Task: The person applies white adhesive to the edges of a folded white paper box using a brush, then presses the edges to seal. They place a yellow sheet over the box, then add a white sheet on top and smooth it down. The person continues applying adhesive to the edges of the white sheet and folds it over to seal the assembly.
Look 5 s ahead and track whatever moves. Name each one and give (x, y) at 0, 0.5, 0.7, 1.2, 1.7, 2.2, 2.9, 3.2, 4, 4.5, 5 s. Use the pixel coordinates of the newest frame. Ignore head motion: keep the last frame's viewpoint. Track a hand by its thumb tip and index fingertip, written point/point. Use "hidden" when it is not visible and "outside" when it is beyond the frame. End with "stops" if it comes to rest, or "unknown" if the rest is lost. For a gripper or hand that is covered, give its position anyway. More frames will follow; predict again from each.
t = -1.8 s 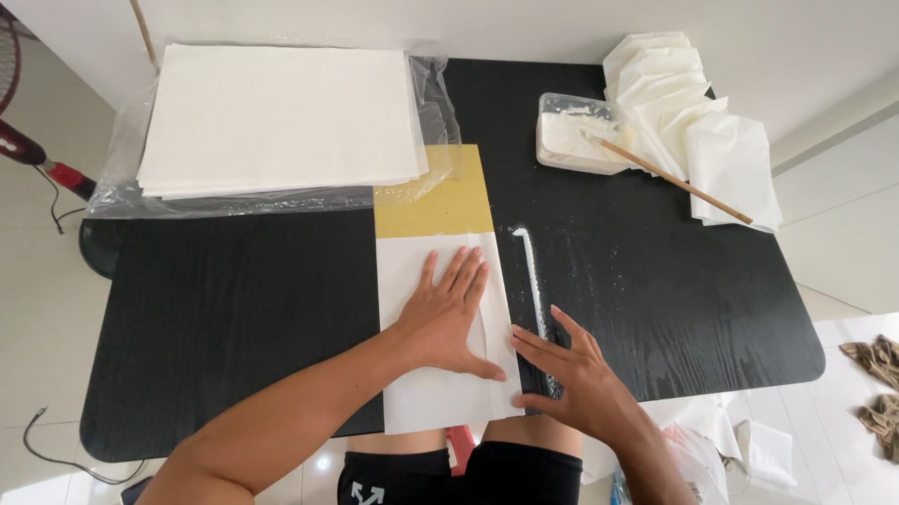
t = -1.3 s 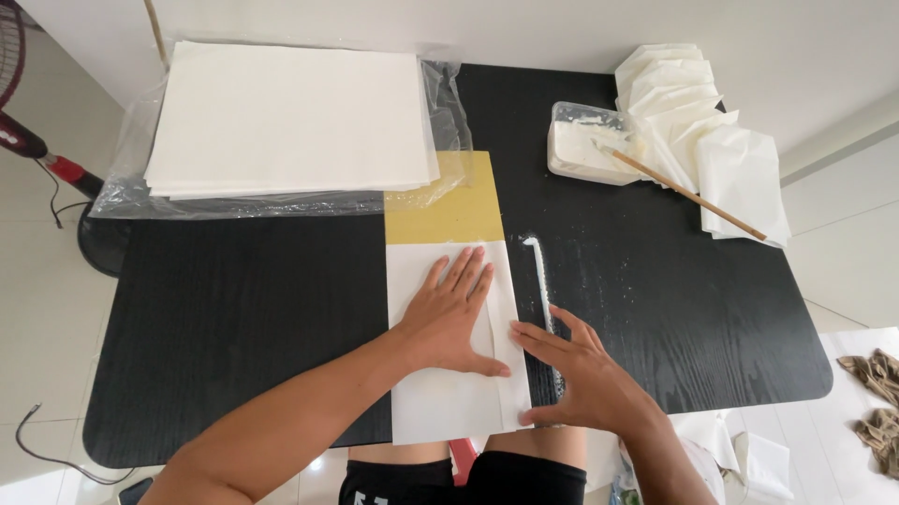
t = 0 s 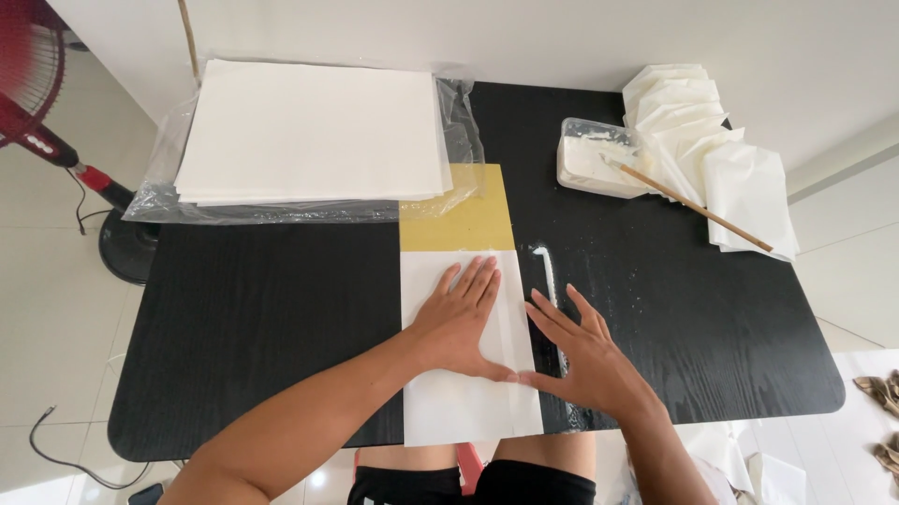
long wooden glue brush: (688, 203) (688, 203) (688, 203) (688, 203) (688, 203) (688, 203) (688, 203) (688, 203) (706, 161) (741, 156) (671, 205)
folded white paper sheet: (466, 346) (466, 343) (466, 343) (466, 343) (466, 343) (466, 343) (468, 341) (477, 339) stops
left hand: (518, 383)/(500, 277) (526, 359)/(503, 264) (519, 319)/(501, 262) (519, 320)/(500, 248) (515, 307)/(504, 245) (499, 309)/(499, 255) (494, 311)/(495, 257) (515, 326)/(499, 262) (520, 334)/(531, 302) (514, 335)/(532, 303) (513, 335)/(528, 303)
right hand: (517, 383)/(526, 305) (548, 407)/(557, 310) (642, 283)/(632, 264) (698, 187)/(697, 185) (676, 181)/(678, 185) (537, 336)/(554, 331) (527, 354)/(513, 319) (552, 340)/(557, 300) (720, 150)/(705, 152) (798, 131)/(763, 140) (659, 196)/(647, 196)

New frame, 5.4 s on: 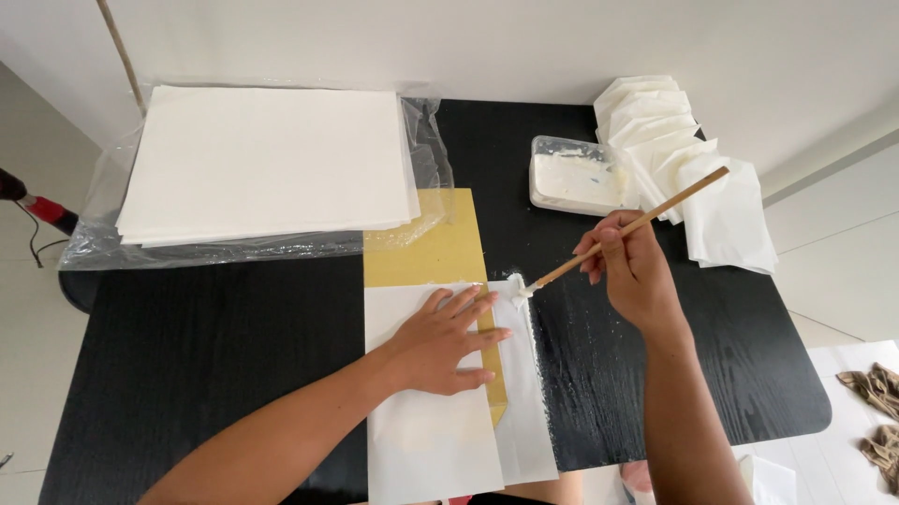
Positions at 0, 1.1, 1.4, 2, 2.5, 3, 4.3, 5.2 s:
long wooden glue brush: (622, 233) (654, 292) (639, 296) (625, 290) (666, 301) (627, 328) (657, 422) (686, 449)
left hand: (490, 375)/(505, 338) (494, 371)/(507, 335) (493, 370)/(508, 335) (494, 371)/(507, 334) (492, 371)/(507, 333) (496, 370)/(506, 323) (499, 367)/(513, 315) (501, 362)/(513, 310)
right hand: (611, 228)/(600, 231) (629, 282)/(618, 285) (615, 288)/(606, 297) (603, 284)/(590, 290) (640, 295)/(618, 300) (614, 325)/(598, 338) (613, 436)/(597, 443) (642, 440)/(609, 405)

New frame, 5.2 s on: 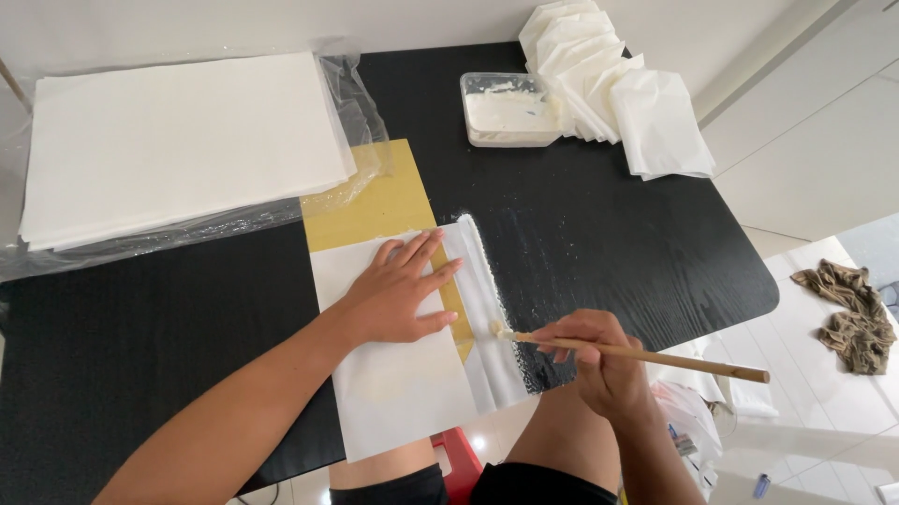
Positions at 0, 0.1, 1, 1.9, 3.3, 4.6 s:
long wooden glue brush: (627, 353) (626, 359) (717, 340) (648, 329) (668, 301) (606, 288)
left hand: (455, 314)/(461, 263) (455, 313)/(462, 264) (456, 313)/(464, 261) (463, 309)/(469, 258) (469, 302)/(475, 251) (466, 300)/(472, 248)
right hand: (581, 351)/(553, 329) (577, 353)/(549, 333) (646, 335)/(653, 312) (567, 341)/(564, 339) (603, 336)/(594, 346) (562, 335)/(550, 356)

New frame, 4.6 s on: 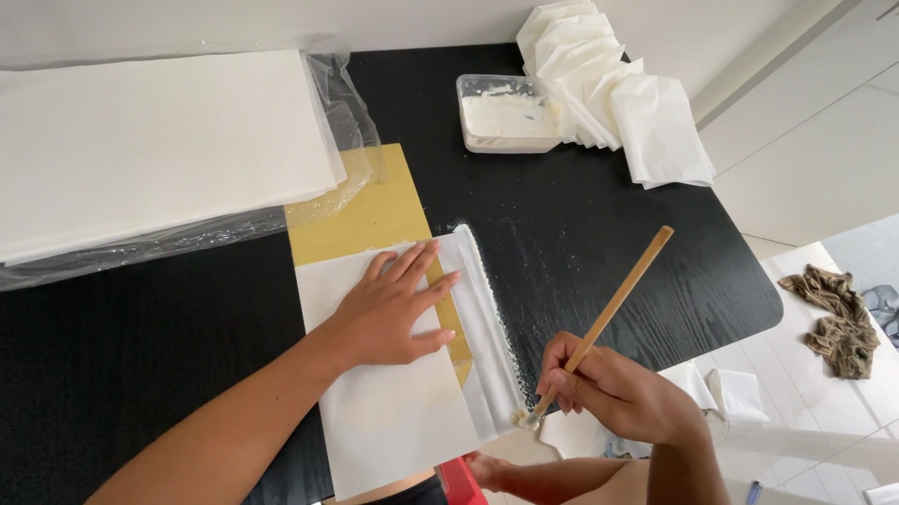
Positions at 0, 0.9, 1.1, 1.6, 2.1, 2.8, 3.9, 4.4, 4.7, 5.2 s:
long wooden glue brush: (598, 327) (570, 247) (562, 222) (542, 208) (566, 254) (610, 322) (651, 343) (609, 331) (667, 256) (584, 212)
left hand: (452, 333)/(459, 276) (450, 339)/(444, 272) (449, 340)/(443, 272) (448, 340)/(442, 274) (448, 338)/(441, 271) (453, 331)/(448, 262) (456, 332)/(450, 265) stops
right hand: (553, 377)/(540, 397) (527, 285)/(513, 293) (514, 262)/(499, 268) (490, 221)/(479, 221) (492, 266)/(496, 265) (537, 358)/(531, 364) (559, 344)/(539, 346) (563, 376)/(554, 407) (573, 279)/(551, 295) (515, 209)/(500, 221)

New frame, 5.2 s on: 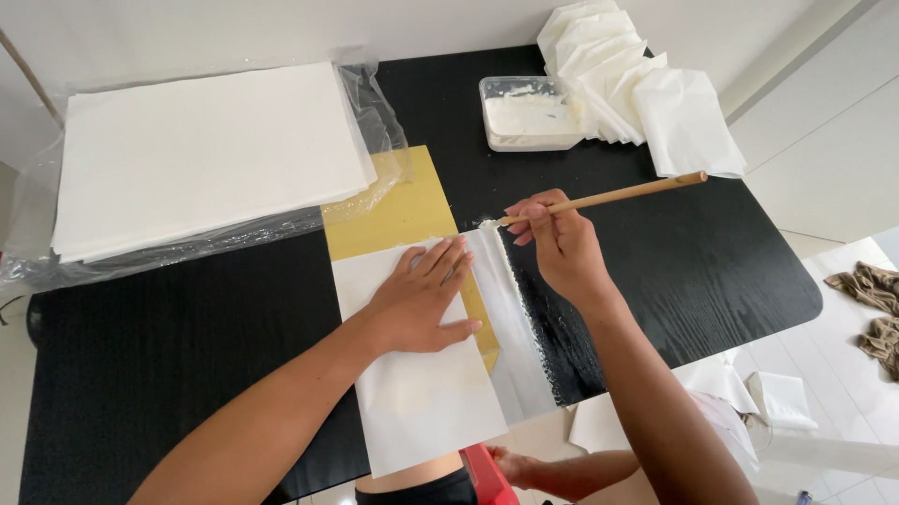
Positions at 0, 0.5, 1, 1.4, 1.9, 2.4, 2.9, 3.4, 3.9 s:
long wooden glue brush: (597, 199) (597, 213) (595, 285) (683, 246) (583, 139) (582, 149) stops
folded white paper sheet: (434, 342) (434, 342) (434, 342) (434, 342) (434, 342) (434, 342) (446, 347) stops
left hand: (477, 328)/(470, 264) (477, 325)/(470, 261) (479, 318)/(471, 254) (478, 318)/(473, 254) (477, 324)/(469, 261) (475, 324)/(473, 251) (459, 276)/(444, 286) stops
right hand: (533, 203)/(519, 215) (547, 244)/(535, 267) (562, 331)/(553, 355) (616, 295)/(594, 313) (568, 131)/(589, 114) (519, 257)/(516, 231) (473, 257)/(472, 227) (476, 239)/(501, 245) (466, 250)/(489, 231)

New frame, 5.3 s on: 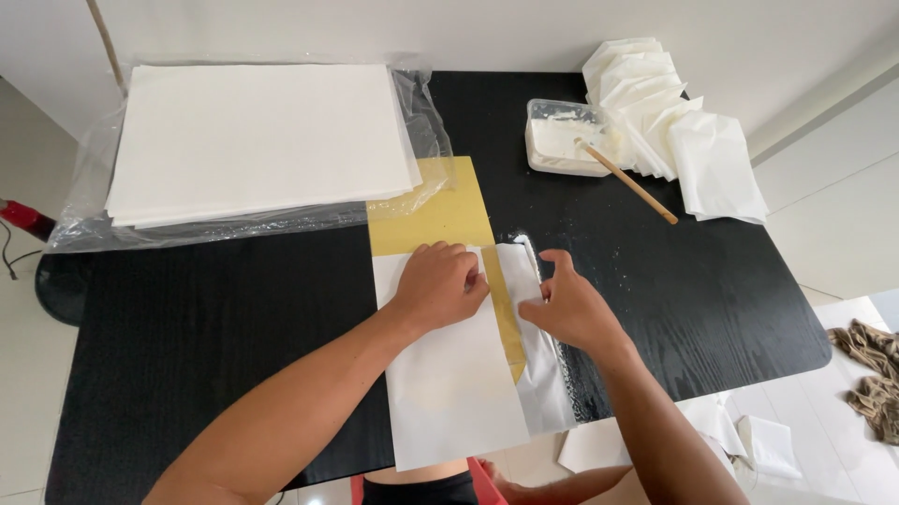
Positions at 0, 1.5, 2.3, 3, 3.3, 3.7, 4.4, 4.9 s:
folded white paper sheet: (466, 349) (465, 348) (454, 348) (448, 348) (451, 351) stops
left hand: (481, 281)/(469, 288) (488, 292)/(464, 288) (486, 282)/(484, 250) (479, 255)/(506, 197) (477, 256)/(510, 196) (467, 258)/(496, 197) (455, 351)/(430, 291) (478, 367)/(474, 294)
right hand: (509, 309)/(542, 260) (537, 392)/(555, 343) (527, 404)/(560, 344) (525, 411)/(549, 355) (635, 348)/(564, 320) (612, 315)/(535, 291) (602, 316)/(529, 286) (598, 308)/(528, 278)

